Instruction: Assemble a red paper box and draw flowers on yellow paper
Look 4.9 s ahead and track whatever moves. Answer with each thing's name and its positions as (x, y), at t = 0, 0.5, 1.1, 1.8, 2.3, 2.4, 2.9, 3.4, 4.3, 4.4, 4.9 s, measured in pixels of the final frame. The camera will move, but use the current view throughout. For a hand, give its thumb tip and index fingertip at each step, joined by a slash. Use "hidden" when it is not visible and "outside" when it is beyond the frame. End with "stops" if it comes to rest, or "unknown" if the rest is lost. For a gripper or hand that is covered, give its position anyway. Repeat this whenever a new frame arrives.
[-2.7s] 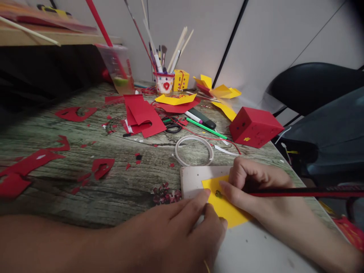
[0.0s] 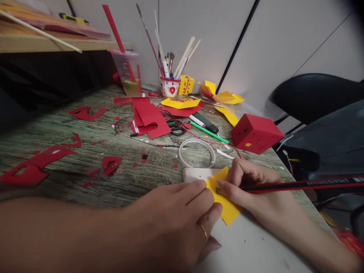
yellow paper square with flower drawing: (224, 197) (224, 199) (224, 199) (224, 199) (224, 199) (223, 199) (226, 198) (233, 208) (232, 209) (232, 209) (235, 208)
red and black pencil: (296, 186) (289, 190) (295, 190) (295, 187) (292, 187) (291, 187) (303, 180) (302, 188) (294, 190) (292, 190) (302, 182)
left hand: (219, 243)/(220, 212) (220, 238)/(219, 210) (220, 241)/(223, 211) (220, 238)/(222, 209) (219, 235)/(222, 208) (218, 235)/(221, 209) (220, 234)/(221, 207) (209, 224)/(217, 209) stops
right hand: (221, 182)/(240, 192) (219, 183)/(239, 194) (220, 183)/(239, 192) (221, 182)/(240, 192) (224, 185)/(243, 193) (225, 185)/(243, 193) (225, 180)/(245, 190) (231, 185)/(250, 196) (231, 188)/(249, 197) (231, 187)/(248, 196) (233, 182)/(252, 190)

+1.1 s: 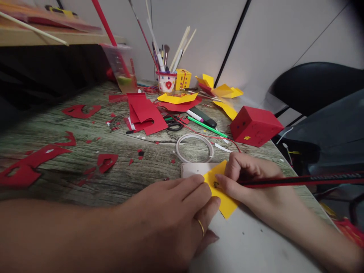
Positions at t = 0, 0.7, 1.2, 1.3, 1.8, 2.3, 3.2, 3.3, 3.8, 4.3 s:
yellow paper square with flower drawing: (222, 193) (222, 193) (222, 193) (221, 193) (224, 192) (232, 201) (231, 202) (230, 203) (233, 201) (235, 196)
red and black pencil: (295, 181) (295, 178) (292, 178) (290, 178) (303, 170) (302, 178) (293, 181) (291, 182) (302, 172) (338, 122)
left hand: (218, 235)/(221, 204) (218, 232)/(220, 203) (216, 229)/(221, 202) (216, 229)/(219, 203) (218, 228)/(219, 201) (206, 219)/(216, 203) (203, 220)/(215, 205) (205, 219)/(216, 205) (204, 219)/(217, 205) (211, 220)/(217, 203)
right hand: (218, 177)/(237, 185) (219, 176)/(238, 185) (223, 179)/(241, 186) (223, 179)/(242, 187) (223, 174)/(244, 183) (229, 179)/(248, 189) (230, 182)/(247, 190) (229, 181)/(247, 189) (232, 175)/(250, 183) (261, 147)/(277, 174)

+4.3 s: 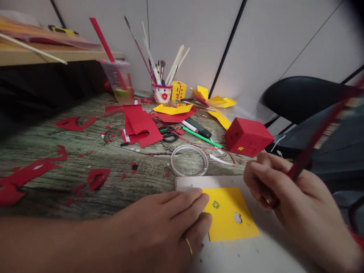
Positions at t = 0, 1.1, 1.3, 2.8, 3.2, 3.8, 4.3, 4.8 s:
yellow paper square with flower drawing: (228, 214) (232, 207) (233, 207) (226, 211) (227, 214) (228, 222) (226, 225) (223, 223)
red and black pencil: (316, 142) (341, 187) (345, 169) (199, 156) stops
green pen: (202, 137) (202, 137) (202, 137) (202, 137) (199, 135) (320, 205) (305, 220) (297, 220)
left hand: (203, 242)/(211, 221) (203, 231)/(218, 202) (205, 228)/(217, 214) (195, 228)/(202, 223) unknown
right hand: (251, 162)/(268, 190) (245, 164)/(245, 178) (242, 166)/(247, 180) (209, 147)/(217, 154) (206, 135)/(213, 137) (230, 203)/(250, 208) (225, 204)/(242, 216) (223, 204)/(240, 213)

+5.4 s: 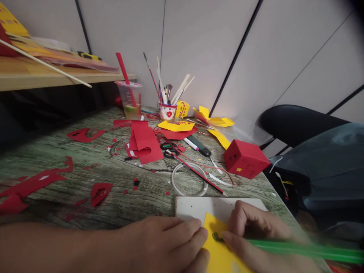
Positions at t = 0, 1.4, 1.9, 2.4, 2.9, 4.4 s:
yellow paper square with flower drawing: (222, 249) (235, 263) (232, 260) (226, 252) (222, 237) (195, 175)
green pen: (293, 249) (226, 166) (235, 180) stops
black-handled scissors: (170, 152) (170, 152) (170, 152) (170, 152) (170, 152) (282, 185)
left hand: (194, 263)/(210, 258) outside/(214, 262) outside/(211, 252) (199, 252)/(210, 214) (198, 244)/(220, 232) (190, 180)/(192, 173)
right hand: (224, 226)/(242, 242) (236, 183)/(242, 192) (235, 272)/(237, 233) (232, 260)/(246, 246) (238, 175)/(241, 187) (303, 181)/(309, 186)

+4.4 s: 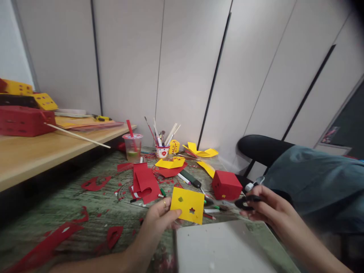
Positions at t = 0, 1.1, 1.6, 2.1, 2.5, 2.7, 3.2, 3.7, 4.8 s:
yellow paper square with flower drawing: (187, 206) (218, 226) (222, 235) (208, 193) (206, 188) (205, 190) (193, 182) (178, 182) (200, 261)
red and black pencil: (208, 216) (208, 216) (208, 216) (208, 216) (208, 216) (208, 216) (208, 216) (208, 216) (239, 219)
black-handled scissors: (242, 203) hidden hidden (244, 211) (232, 222) (226, 228) (217, 229) hidden (186, 191)
left hand: (184, 210)/(185, 204) (216, 226)/(215, 228) (219, 235)/(219, 241) (203, 196)/(205, 194) (196, 191)/(198, 190) (196, 192)/(195, 188) (184, 186)/(182, 184) (172, 189)/(167, 190) (181, 268)/outside
right hand: (250, 198)/(255, 201) (257, 249)/(235, 227) (221, 250)/(203, 237) (233, 220)/(233, 201) unknown

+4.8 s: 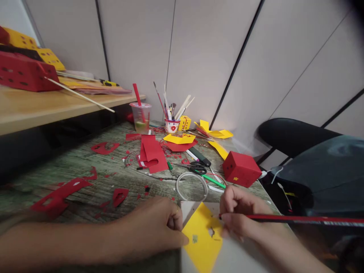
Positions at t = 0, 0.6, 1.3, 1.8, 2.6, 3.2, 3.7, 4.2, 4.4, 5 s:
yellow paper square with flower drawing: (203, 237) (202, 236) (201, 237) (201, 237) (202, 235) (213, 235) (216, 237) (224, 239) (225, 238) (219, 237)
red and black pencil: (290, 219) (264, 217) (252, 219) (255, 226) (259, 204) (262, 208) (264, 206) (262, 213) (266, 196) (268, 231)
left hand: (182, 239)/(175, 242) (188, 246)/(193, 221) (186, 242)/(184, 240) (187, 241)/(185, 241) (180, 234)/(185, 250) (191, 245)/(208, 238) (190, 248)/(208, 242) (195, 256)/(208, 245) (194, 260)/(210, 255) (199, 266)/(212, 252)
right hand: (219, 212)/(232, 212) (204, 212)/(219, 217) (201, 209)/(216, 218) (204, 213)/(217, 218) (206, 200)/(221, 204) (212, 205)/(225, 206) (212, 205)/(227, 207) (213, 212)/(229, 215) (215, 207)/(232, 208) (220, 222)/(237, 232)

